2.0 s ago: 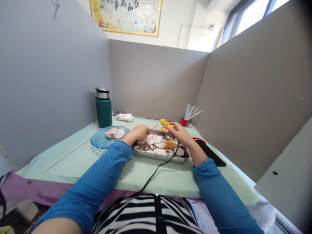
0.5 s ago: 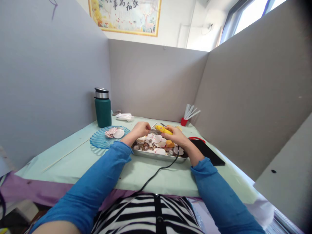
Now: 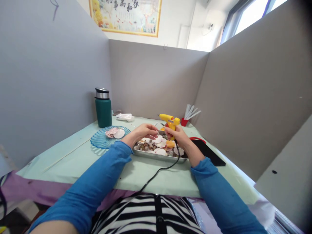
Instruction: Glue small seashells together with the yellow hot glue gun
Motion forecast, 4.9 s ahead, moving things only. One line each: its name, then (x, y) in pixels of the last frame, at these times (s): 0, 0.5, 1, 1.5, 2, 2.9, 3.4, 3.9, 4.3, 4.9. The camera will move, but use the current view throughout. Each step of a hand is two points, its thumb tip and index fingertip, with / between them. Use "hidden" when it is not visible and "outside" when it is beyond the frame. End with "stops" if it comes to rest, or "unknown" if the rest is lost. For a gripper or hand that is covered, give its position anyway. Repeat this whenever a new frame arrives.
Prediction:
yellow hot glue gun: (170, 120) (166, 123) (167, 123) (168, 126) (164, 132) stops
small white seashell: (157, 133) (160, 132) (161, 132) (154, 126) stops
left hand: (160, 133)/(157, 131) (162, 134)/(161, 132) (163, 133)/(160, 133) (154, 126)/(152, 126) (153, 127)/(151, 127) stops
right hand: (165, 128)/(165, 127) (161, 132)/(162, 132) (163, 129)/(163, 130) (166, 133)/(164, 131) (166, 138)/(162, 134) stops

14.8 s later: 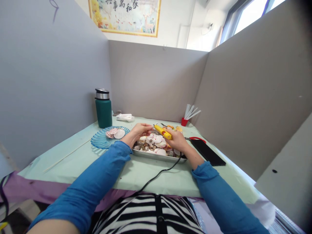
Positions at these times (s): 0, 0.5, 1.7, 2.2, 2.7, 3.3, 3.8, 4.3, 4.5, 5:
yellow hot glue gun: (164, 133) (164, 133) (164, 133) (164, 133) (164, 132) (163, 139) (161, 141) stops
right hand: (166, 138)/(163, 134) (166, 138)/(162, 135) (165, 138)/(163, 136) (166, 138)/(162, 135) (167, 138)/(163, 133) (164, 144)/(166, 139) (153, 138)/(151, 139) (152, 133)/(149, 134) (159, 128)/(155, 128) (161, 125)/(159, 125)

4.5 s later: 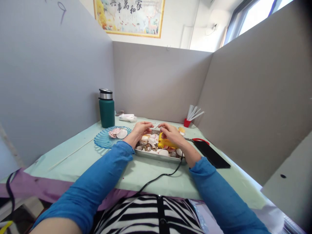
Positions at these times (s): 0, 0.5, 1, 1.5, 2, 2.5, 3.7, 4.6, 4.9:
small white seashell: (156, 127) (160, 127) (160, 126) (160, 127) (163, 127) (161, 127) (160, 131) stops
left hand: (153, 125)/(151, 124) (161, 127)/(157, 127) (161, 128)/(159, 128) (160, 129)/(159, 128) (159, 127)/(159, 126) (159, 127)/(158, 127) (161, 130)/(159, 131) (162, 129)/(159, 131) (163, 128)/(160, 130)
right hand: (161, 129)/(158, 128) (163, 126)/(161, 125) (163, 127)/(160, 126) (162, 126)/(159, 126) (166, 123)/(163, 124) (164, 128)/(162, 129) (162, 132)/(160, 133) stops

